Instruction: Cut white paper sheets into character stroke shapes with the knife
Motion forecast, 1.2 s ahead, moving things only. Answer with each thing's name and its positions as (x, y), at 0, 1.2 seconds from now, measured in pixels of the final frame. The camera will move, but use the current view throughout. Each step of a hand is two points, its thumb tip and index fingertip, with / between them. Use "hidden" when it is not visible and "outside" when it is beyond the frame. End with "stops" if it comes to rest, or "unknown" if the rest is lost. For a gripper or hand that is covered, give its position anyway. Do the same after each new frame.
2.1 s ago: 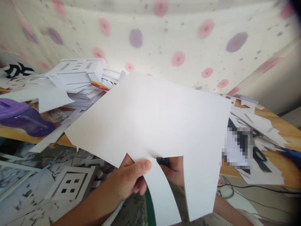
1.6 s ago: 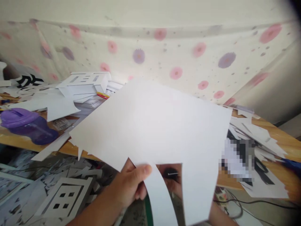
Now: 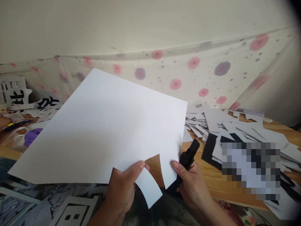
large white sheet with curved cutouts: (111, 132) (109, 140)
left hand: (145, 161)/(145, 168) (139, 169)/(151, 168)

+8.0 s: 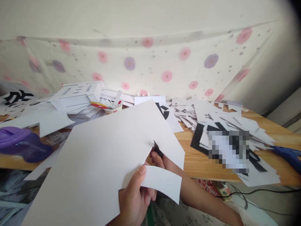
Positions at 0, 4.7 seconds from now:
large white sheet with curved cutouts: (106, 160) (150, 134)
black craft knife: (159, 151) (199, 130)
left hand: (146, 166)/(151, 187) (138, 134)/(132, 143)
right hand: (150, 153)/(145, 146) (195, 124)/(195, 123)

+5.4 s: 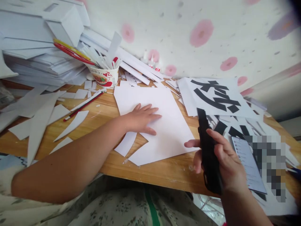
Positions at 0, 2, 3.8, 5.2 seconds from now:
large white sheet with curved cutouts: (153, 122) (154, 120) (137, 127) (146, 136)
black craft knife: (209, 154) (227, 174) (245, 163) (254, 188)
left hand: (157, 133)/(161, 116) (127, 92)/(124, 90) (93, 132)/(81, 129) (159, 126)/(165, 120)
right hand: (219, 146)/(203, 131) (221, 166)/(205, 157) (225, 146)/(215, 142) (226, 162)/(221, 150)

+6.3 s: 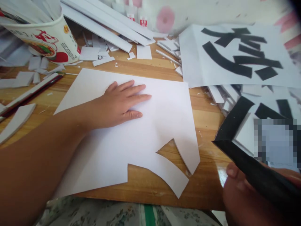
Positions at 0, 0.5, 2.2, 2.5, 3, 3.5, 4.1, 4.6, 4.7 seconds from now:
large white sheet with curved cutouts: (127, 129) (127, 129) (38, 67) (104, 65) (146, 83) hidden (173, 108) (151, 129) (151, 132)
black craft knife: (277, 196) (254, 174) hidden hidden hidden hidden hidden (278, 216) (274, 215)

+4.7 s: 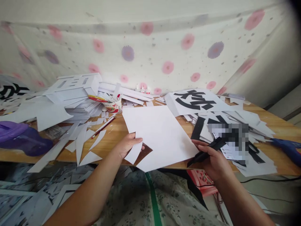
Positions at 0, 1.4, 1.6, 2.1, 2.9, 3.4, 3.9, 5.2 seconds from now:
black craft knife: (207, 151) (191, 146) (184, 152) (183, 152) (187, 157) (192, 161) (200, 170) (203, 145)
left hand: (147, 140)/(145, 141) (156, 166)/(158, 159) (156, 166)/(158, 159) (156, 166)/(159, 159) (157, 164)/(158, 159) (156, 164)/(159, 159) (156, 164)/(159, 159) (149, 182)/(153, 182)
right hand: (198, 146)/(194, 141) (173, 146)/(170, 141) (168, 151)/(163, 147) (166, 152)/(160, 147) (171, 157)/(163, 151) (175, 159)/(168, 153) (181, 164)/(173, 157) (190, 140)/(189, 138)

